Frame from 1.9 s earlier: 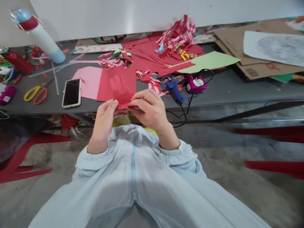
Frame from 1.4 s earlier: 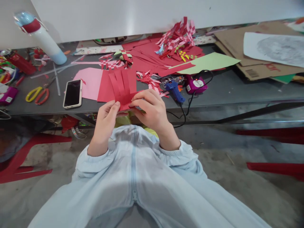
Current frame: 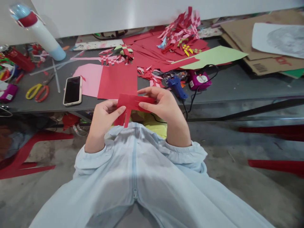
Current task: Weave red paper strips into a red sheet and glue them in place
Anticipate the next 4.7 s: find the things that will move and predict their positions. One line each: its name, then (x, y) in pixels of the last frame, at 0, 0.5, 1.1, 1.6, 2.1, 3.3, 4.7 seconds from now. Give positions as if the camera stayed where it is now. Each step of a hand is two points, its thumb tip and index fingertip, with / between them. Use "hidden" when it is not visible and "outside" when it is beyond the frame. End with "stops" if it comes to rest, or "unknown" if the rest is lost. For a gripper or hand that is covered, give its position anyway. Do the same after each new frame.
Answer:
woven red paper strip piece: (129, 105) (130, 106) (130, 110) (129, 110) (128, 109) (130, 106) (138, 104)
left hand: (128, 107)/(125, 106) (123, 111)/(122, 109) (127, 115)/(127, 112) (125, 115)/(124, 116) (118, 108)/(116, 103) (121, 108)/(120, 104) (131, 107)/(142, 100)
right hand: (138, 106)/(136, 95) (141, 106)/(139, 112) (140, 114)/(137, 120) (138, 115)/(138, 122) (140, 113)/(139, 121) (140, 110)/(138, 116) (142, 105)/(140, 104)

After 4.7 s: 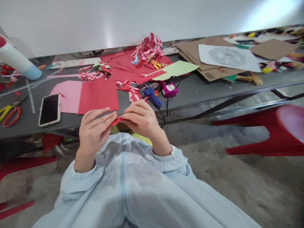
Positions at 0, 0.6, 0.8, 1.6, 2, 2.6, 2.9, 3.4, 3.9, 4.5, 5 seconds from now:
woven red paper strip piece: (117, 120) (90, 113) (72, 116) (21, 127) (28, 112) (36, 112) (57, 102) (93, 108) (86, 105) stops
scissors with yellow and red handles: (13, 111) (13, 111) (13, 111) (13, 111) (13, 111) (16, 115) (15, 113) (31, 98) (82, 89) (95, 91) (98, 92)
left hand: (111, 123)/(120, 115) (85, 118)/(87, 117) (67, 121)/(70, 120) (20, 127)/(27, 128) (15, 125)/(11, 124) (17, 125)/(14, 124) (13, 122)/(8, 116) (30, 112)/(23, 99) (80, 106)/(74, 89) (63, 102)/(64, 97) (87, 110)/(84, 111)
right hand: (120, 120)/(119, 119) (108, 103)/(108, 100) (93, 101)/(96, 103) (31, 119)/(37, 118) (40, 103)/(46, 107) (50, 103)/(53, 108) (66, 97)/(71, 101) (98, 96)/(99, 97) (78, 99)/(86, 105) (96, 98)/(102, 103) (99, 99)/(106, 105)

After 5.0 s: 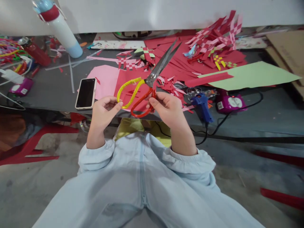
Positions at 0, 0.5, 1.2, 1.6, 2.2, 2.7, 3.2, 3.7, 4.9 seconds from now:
woven red paper strip piece: (131, 99) (131, 99) (131, 99) (131, 99) (131, 99) (131, 99) (131, 99) (131, 99) (125, 90)
scissors with yellow and red handles: (145, 87) (142, 86) (137, 91) (139, 91) (142, 86) (143, 80) (146, 79) (168, 83) (163, 113)
left hand: (125, 104)/(120, 103) (123, 110)/(122, 107) (124, 118)/(129, 118) (126, 118)/(127, 116) (131, 110)/(127, 109) (134, 107)/(130, 107) (137, 107)/(133, 106) (155, 116)/(154, 110) (121, 86)/(122, 85)
right hand: (146, 97)/(146, 102) (147, 95)/(149, 101) (143, 100)/(148, 106) (145, 99)/(149, 105) (149, 95)/(148, 98) (160, 88)/(160, 90) (146, 99)/(148, 94) (159, 95)/(161, 93) (157, 118)/(151, 120)

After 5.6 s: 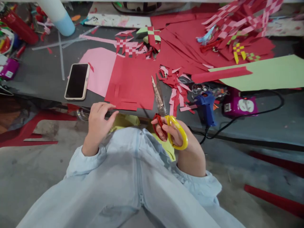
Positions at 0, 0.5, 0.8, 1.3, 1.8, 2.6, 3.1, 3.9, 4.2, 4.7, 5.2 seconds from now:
woven red paper strip piece: (120, 100) (120, 100) (119, 100) (118, 99) (118, 91) (124, 79) (130, 82) (134, 88) (133, 89) (134, 89) (135, 85)
scissors with yellow and red handles: (165, 118) (160, 120) (160, 122) (159, 125) (154, 127) (150, 125) (152, 122) (150, 121) (150, 121) (151, 122) (154, 123)
left hand: (116, 111)/(115, 109) (111, 106)/(108, 106) (121, 105)/(113, 100) (119, 105)/(112, 98) (120, 92)/(114, 93) (129, 83)/(123, 78) (136, 88)/(126, 81) (143, 92)/(133, 86) (142, 93)/(133, 85) (145, 92)/(133, 87) (147, 93)/(134, 88)
right hand: (159, 125)/(153, 125) (155, 127)/(150, 127) (154, 129)/(149, 129) (154, 131)/(150, 130) (151, 134)/(145, 133) (150, 134)/(143, 135) (150, 132)/(142, 128) (150, 130)/(141, 127) (150, 129)/(140, 126) (151, 130)/(140, 128) (156, 133)/(142, 130)

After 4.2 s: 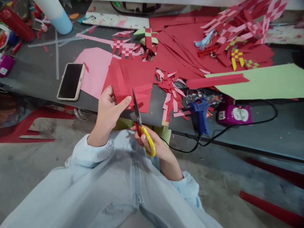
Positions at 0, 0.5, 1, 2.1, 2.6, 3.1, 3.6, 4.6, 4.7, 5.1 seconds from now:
woven red paper strip piece: (125, 93) (125, 93) (125, 90) (123, 91) (122, 91) (122, 91) (123, 90) (116, 92) (118, 91) (116, 93)
scissors with yellow and red handles: (142, 127) (142, 127) (144, 129) (143, 128) (143, 128) (142, 128) (143, 128) (158, 122) stops
left hand: (133, 98)/(124, 90) (135, 98)/(125, 91) (136, 99)/(125, 92) (135, 99)/(124, 94) (135, 98)/(124, 96) (134, 98)/(124, 96) (131, 96)/(124, 92) (108, 95)/(115, 86) (108, 92)/(114, 85) (114, 95)/(106, 77)
right hand: (139, 135)/(131, 131) (140, 136)/(132, 133) (144, 140)/(133, 135) (142, 137)/(133, 135) (142, 135)/(135, 137) (140, 136)/(135, 137) (141, 137)/(135, 137) (163, 128)/(145, 128) (170, 127)/(146, 127) (161, 131)/(145, 128)

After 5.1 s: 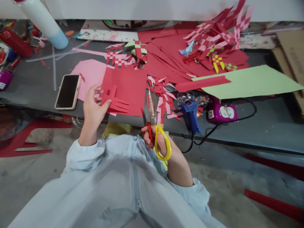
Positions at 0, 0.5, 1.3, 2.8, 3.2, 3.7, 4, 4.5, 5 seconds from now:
woven red paper strip piece: (112, 101) (112, 94) (114, 93) (122, 97) (120, 98) stops
scissors with yellow and red handles: (155, 127) (142, 131) (139, 131) (143, 131) (142, 132) stops
left hand: (111, 102)/(102, 86) (114, 97)/(109, 98) (122, 97)/(116, 96) (133, 104)/(128, 111) (131, 106)/(126, 111) (131, 107)/(126, 112) (132, 107)/(125, 110) stops
right hand: (156, 133)/(142, 132) (142, 141)/(135, 140) (137, 144)/(132, 139) (143, 147)/(133, 140) (143, 147)/(134, 141) (141, 141)/(134, 141) stops

